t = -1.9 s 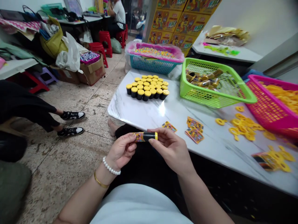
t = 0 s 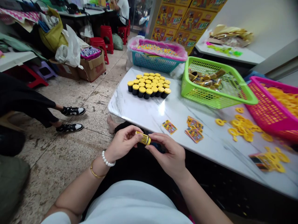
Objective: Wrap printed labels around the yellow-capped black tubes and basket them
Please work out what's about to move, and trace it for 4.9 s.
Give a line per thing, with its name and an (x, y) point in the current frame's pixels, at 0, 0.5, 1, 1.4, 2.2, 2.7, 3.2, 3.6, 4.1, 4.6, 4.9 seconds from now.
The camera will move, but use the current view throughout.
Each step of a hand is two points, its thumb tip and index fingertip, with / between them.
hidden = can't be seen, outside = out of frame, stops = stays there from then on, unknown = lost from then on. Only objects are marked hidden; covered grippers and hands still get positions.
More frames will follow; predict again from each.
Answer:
yellow-capped black tube: (145, 139) (143, 142) (143, 142) (142, 140) (143, 140) (161, 148) (204, 177) (190, 187) (189, 195) (184, 188) (173, 180)
printed yellow label sleeve: (142, 138) (140, 138) (141, 137) (141, 136) (141, 135) (158, 141) (193, 164) (181, 175) (178, 185) (174, 177) (165, 171)
left hand: (146, 134)/(144, 135) (147, 136)/(144, 139) (144, 134)/(145, 141) (140, 132)/(143, 140) (146, 134)/(147, 142) (166, 142)/(158, 145) (205, 175)/(179, 150) (176, 167)/(163, 170) (173, 169)/(162, 173) (181, 190)/(178, 172) (173, 175)/(170, 167)
right hand: (149, 145)/(149, 138) (147, 145)/(145, 136) (147, 142)/(149, 142) (147, 143)/(147, 140) (146, 145)/(145, 140) (160, 154)/(165, 148) (192, 178)/(199, 166) (187, 192)/(192, 183) (194, 204)/(184, 174) (187, 198)/(177, 172) (176, 189)/(175, 172)

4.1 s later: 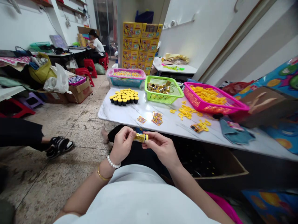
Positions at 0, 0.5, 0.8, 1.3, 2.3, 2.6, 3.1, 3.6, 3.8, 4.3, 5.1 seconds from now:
yellow-capped black tube: (142, 138) (141, 137) (138, 138) (142, 141) (136, 141) (134, 142) (133, 141) (136, 136) (135, 138) (136, 139) (138, 136)
printed yellow label sleeve: (140, 138) (139, 137) (136, 137) (140, 139) (134, 139) (133, 140) (130, 138) (134, 135) (133, 136) (134, 137) (137, 135)
left hand: (135, 130)/(134, 137) (142, 139)/(141, 135) (139, 137)/(139, 136) (143, 141)/(144, 139) (135, 137)/(138, 135) (135, 137)/(135, 141) (135, 135)/(135, 141) (138, 139)/(137, 133) (137, 137)/(137, 135) (135, 134)/(136, 131) (140, 138)/(142, 140)
right hand: (144, 140)/(143, 133) (144, 141)/(142, 135) (141, 142)/(141, 136) (143, 141)/(142, 142) (139, 142)/(137, 138) (138, 143)/(137, 144) (137, 142)/(136, 142) (138, 140)/(140, 134) (135, 141)/(139, 137) (137, 141)/(136, 134) (141, 141)/(139, 138)

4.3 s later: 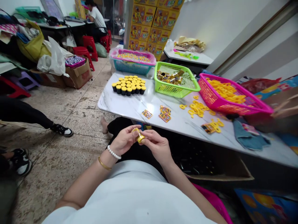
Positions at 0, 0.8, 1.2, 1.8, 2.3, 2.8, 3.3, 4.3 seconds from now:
yellow-capped black tube: (140, 138) (142, 134) (142, 127) (182, 70) hidden hidden hidden hidden
printed yellow label sleeve: (139, 135) (141, 132) (141, 125) (181, 68) hidden hidden hidden hidden
printed yellow label sleeve: (147, 114) (147, 114) (147, 114) (147, 114) (148, 115) (148, 104) (151, 88) (154, 87)
left hand: (140, 132)/(141, 127) (146, 137)/(146, 138) (144, 127)/(140, 117) (175, 83)/(177, 74) (154, 87)/(152, 92) (152, 79)/(150, 88) (153, 87)/(148, 93) (153, 81)/(150, 89)
right hand: (141, 140)/(141, 132) (145, 140)/(143, 136) (146, 129)/(140, 119) (187, 71)/(187, 66) (147, 112)/(146, 113) (149, 100)/(151, 102) (151, 89)/(153, 92) (157, 82)/(156, 94)

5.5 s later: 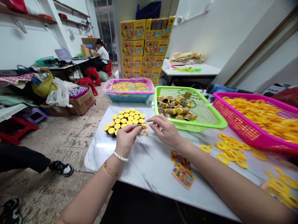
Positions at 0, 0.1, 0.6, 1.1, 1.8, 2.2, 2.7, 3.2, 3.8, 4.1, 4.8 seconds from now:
yellow-capped black tube: hidden hidden (154, 123) (155, 127) (158, 130) (155, 136) (154, 136) (151, 135) (151, 139) (152, 144) (151, 140)
printed yellow label sleeve: (143, 130) (143, 129) (146, 129) (144, 128) (148, 129) (145, 133) (152, 135) (149, 135) (152, 140) (151, 145) (149, 140)
left hand: (143, 126)/(141, 127) (143, 126)/(140, 127) (143, 127)/(143, 128) (144, 127)/(139, 130) (143, 126)/(143, 128) (154, 136)/(151, 132) (153, 135)/(151, 131) (154, 137)/(149, 132) (152, 132)/(148, 136) (152, 134)/(152, 139) (148, 127)/(152, 141)
right hand: (151, 125)/(147, 125) (146, 129)/(143, 125) (154, 126)/(155, 118) (157, 128)/(155, 123) (158, 133)/(160, 127) (159, 140)/(156, 134) (161, 138)/(158, 137) (157, 138)/(155, 135) (156, 136)/(154, 138) (155, 143)/(153, 138) (153, 142)/(152, 136)

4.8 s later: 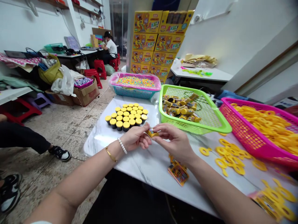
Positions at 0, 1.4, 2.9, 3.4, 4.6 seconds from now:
yellow-capped black tube: hidden (150, 135) (153, 142) stops
printed yellow label sleeve: hidden (180, 170) (155, 130) (154, 127) (148, 126)
left hand: (151, 122)/(153, 135) (148, 135)/(148, 130) (150, 125)/(144, 131) (147, 124)/(148, 129) (149, 125)/(146, 127)
right hand: (154, 136)/(154, 129) (181, 173)/(177, 170) (156, 125)/(155, 134) (159, 124)/(152, 129) (154, 128)/(151, 133)

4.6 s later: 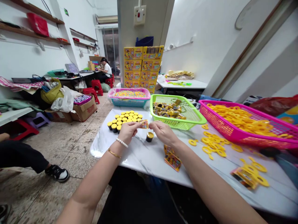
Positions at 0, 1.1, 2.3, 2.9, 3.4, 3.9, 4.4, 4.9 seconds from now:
yellow-capped black tube: (150, 137) (152, 125) (146, 126) (146, 126) (145, 127) (146, 133) stops
printed yellow label sleeve: (144, 124) (144, 125) (141, 125) (143, 125) (143, 125) (143, 131) (144, 129) (144, 128)
left hand: (144, 122)/(142, 125) (143, 123)/(142, 123) (147, 126)/(145, 125) (149, 127)/(147, 124) (148, 126)/(146, 124) (144, 121)/(144, 130) stops
right hand: (149, 125)/(147, 131) (149, 129)/(154, 124) (147, 129)/(147, 123) (147, 129)/(148, 126) (146, 128)/(148, 128) (148, 134)/(147, 128) (146, 132)/(148, 132) (147, 134)/(146, 128)

